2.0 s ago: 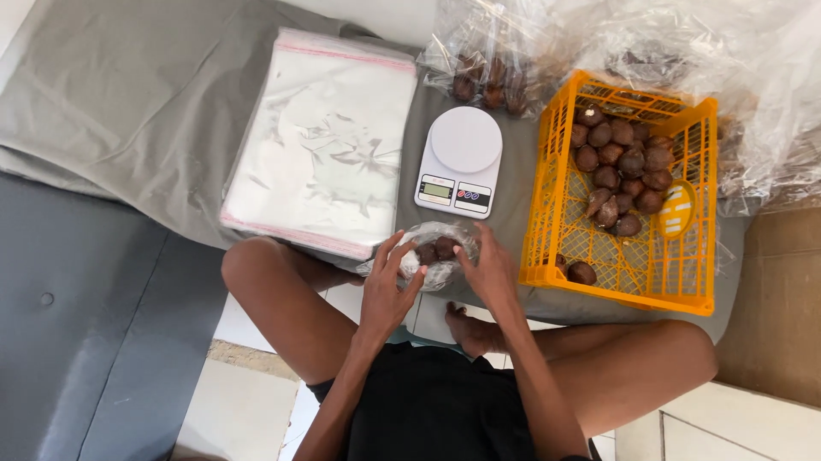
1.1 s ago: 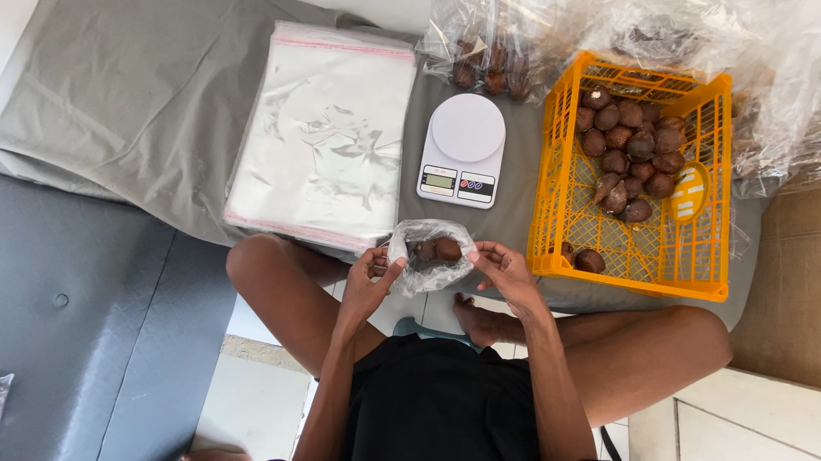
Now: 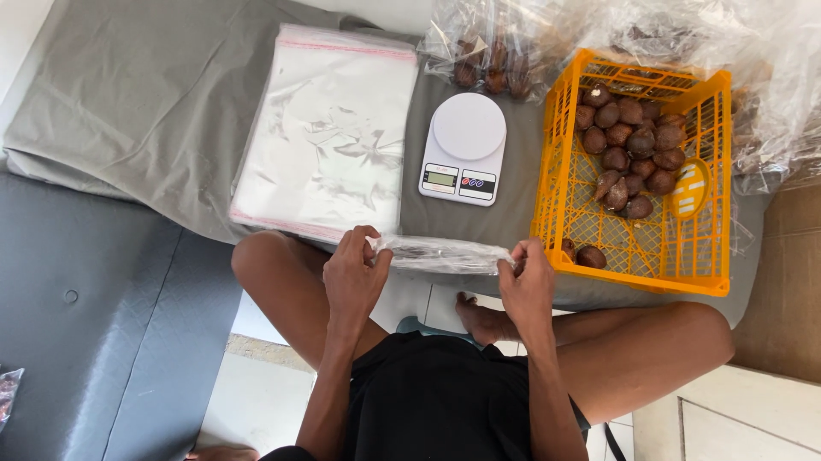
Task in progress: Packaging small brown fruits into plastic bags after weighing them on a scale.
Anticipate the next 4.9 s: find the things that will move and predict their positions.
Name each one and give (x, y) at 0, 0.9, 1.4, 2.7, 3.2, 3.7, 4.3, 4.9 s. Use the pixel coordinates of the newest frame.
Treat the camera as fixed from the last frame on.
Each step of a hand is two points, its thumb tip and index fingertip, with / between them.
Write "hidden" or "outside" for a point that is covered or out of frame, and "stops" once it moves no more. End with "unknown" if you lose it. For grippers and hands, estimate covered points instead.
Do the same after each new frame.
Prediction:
clear plastic bag with three brown fruits: (443, 255) (447, 262) (453, 266) (439, 233) (442, 237) (441, 245) (445, 226) (443, 229)
left hand: (379, 254)/(376, 241) (408, 263)/(402, 261) (410, 265)/(401, 258) (396, 234)/(378, 230) (401, 246)/(402, 246) (379, 250)/(371, 250) (360, 210)/(363, 209) (399, 248)/(382, 230)
right hand: (505, 262)/(515, 259) (499, 267)/(490, 264) (498, 272)/(511, 269) (494, 236)/(499, 233) (487, 240)/(485, 233) (501, 248)/(511, 250) (526, 221)/(533, 211) (494, 241)/(497, 234)

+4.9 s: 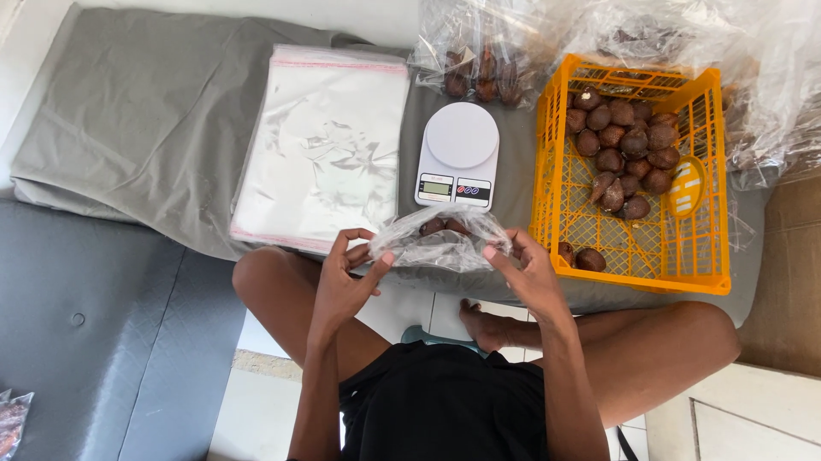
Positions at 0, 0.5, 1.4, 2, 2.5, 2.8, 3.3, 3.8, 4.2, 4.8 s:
clear plastic bag with three brown fruits: (436, 238) (435, 237) (432, 246) (360, 213) (365, 235) (371, 236) (368, 236) (365, 235) (364, 236) (368, 241)
left hand: (392, 259)/(375, 242) (407, 275)/(390, 264) (333, 236)/(332, 228) (289, 243)/(276, 239) (347, 277)/(320, 279) (347, 295)/(335, 276) (322, 282)/(309, 294) (305, 279)/(295, 271) (302, 285)/(296, 273) (311, 293)/(313, 279)
right hand: (487, 248)/(490, 240) (476, 263)/(483, 252) (533, 229)/(543, 226) (448, 215)/(451, 210) (423, 252)/(434, 242) (435, 247)/(440, 236) (451, 240)/(455, 231) (455, 238)/(449, 226) (463, 233)/(459, 222) (453, 246)/(446, 237)

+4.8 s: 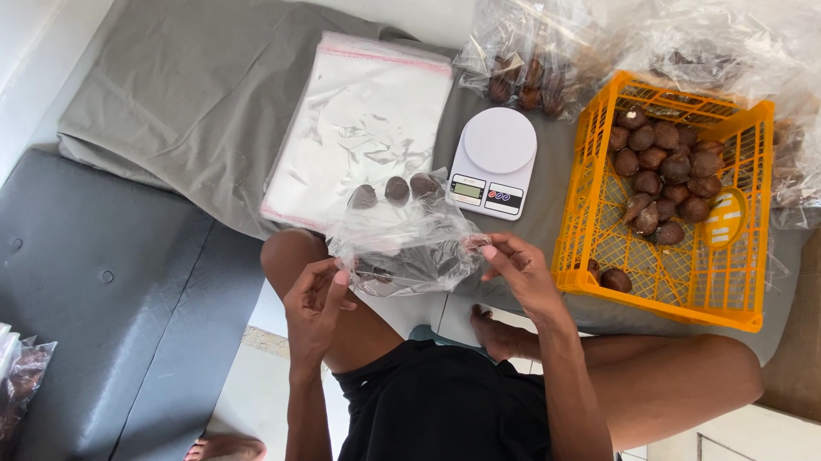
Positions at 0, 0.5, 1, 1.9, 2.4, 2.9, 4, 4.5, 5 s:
clear plastic bag with three brown fruits: (402, 233) (403, 237) (403, 234) (406, 241) (376, 185) (365, 150) (396, 221) (391, 223) (389, 222)
left hand: (342, 277)/(344, 264) (360, 282)/(342, 270) (345, 274)/(329, 284) (329, 276)/(327, 253) (246, 145)/(267, 141) (232, 78)/(253, 73) (357, 315)/(359, 288) (345, 316)/(349, 284) (336, 318)/(340, 285)
right hand: (484, 248)/(478, 239) (472, 263)/(485, 260) (495, 246)/(495, 234) (495, 249)/(495, 235) (520, 130)/(507, 114) (495, 50)/(481, 49) (495, 251)/(502, 233) (380, 323)/(375, 317) (351, 323)/(350, 320)

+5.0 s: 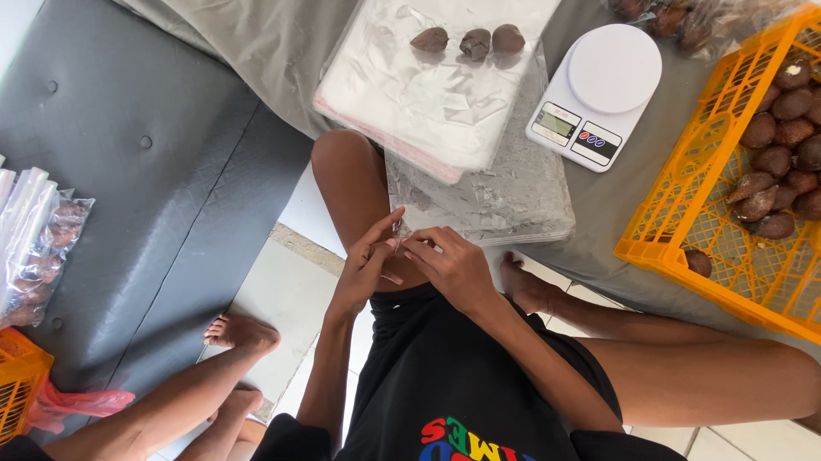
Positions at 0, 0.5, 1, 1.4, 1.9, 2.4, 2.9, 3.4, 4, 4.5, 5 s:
thin clear adhesive backing strip: hidden hidden hidden hidden hidden hidden hidden (421, 254) (664, 237) outside outside
left hand: (390, 239)/(398, 205) (392, 241)/(401, 206) (392, 244)/(399, 209) (400, 246)/(403, 211) (399, 244)/(394, 210) (399, 246)/(392, 210) (398, 243)/(390, 208) (395, 247)/(387, 206) (398, 244)/(389, 203) (399, 239)/(390, 197) (387, 238)/(378, 197)
right hand: (407, 249)/(407, 246) (414, 241)/(405, 246) (407, 248)/(409, 250) (407, 250)/(411, 254) (406, 254)/(411, 256) (406, 254)/(409, 255) (409, 258)/(413, 258) (436, 259)/(442, 258) (808, 252)/(806, 255) outside outside

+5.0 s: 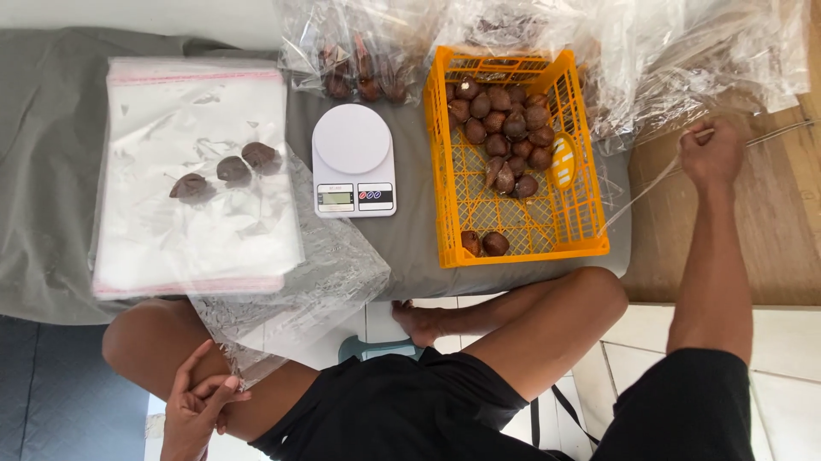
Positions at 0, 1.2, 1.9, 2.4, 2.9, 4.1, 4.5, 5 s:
thin clear adhesive backing strip: (645, 191) (617, 190) (625, 211) (615, 199) (614, 201) (609, 187) (610, 171) (615, 169)
right hand: (689, 137)/(690, 132) (620, 160)/(615, 160) (615, 153)/(601, 152) (617, 162)/(613, 157) (614, 163)/(602, 165) (612, 162)/(622, 189) (633, 130)/(608, 142) (623, 159)/(627, 161)

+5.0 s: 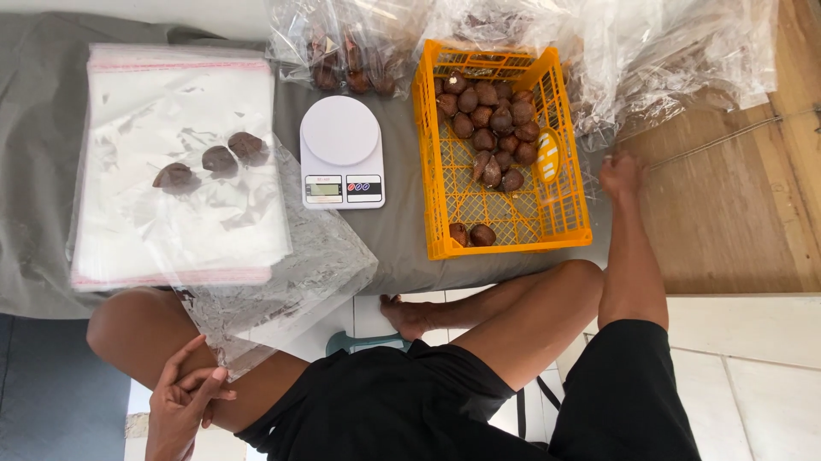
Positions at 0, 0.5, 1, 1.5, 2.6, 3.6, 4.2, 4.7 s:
clear plastic bag with three brown fruits: (255, 245) (255, 245) (252, 247) (254, 244) (251, 232) (225, 222) (244, 226) (220, 215)
thin clear adhesive backing strip: (599, 166) (595, 179) (595, 168) (609, 150) (600, 180) hidden hidden hidden
left hand: (217, 370)/(201, 339) (220, 370)/(202, 338) (217, 372)/(200, 338) (220, 369)/(214, 341) (212, 335)/(201, 331) (133, 284)/(134, 288) (199, 306)/(213, 280) (197, 282)/(117, 247)
right hand: (607, 156)/(611, 159) (601, 157)/(598, 170) (622, 153)/(616, 155) (641, 152)/(654, 114) (611, 195)/(616, 142) (657, 147)/(655, 137) (620, 188)/(626, 167) (585, 117)/(622, 87)

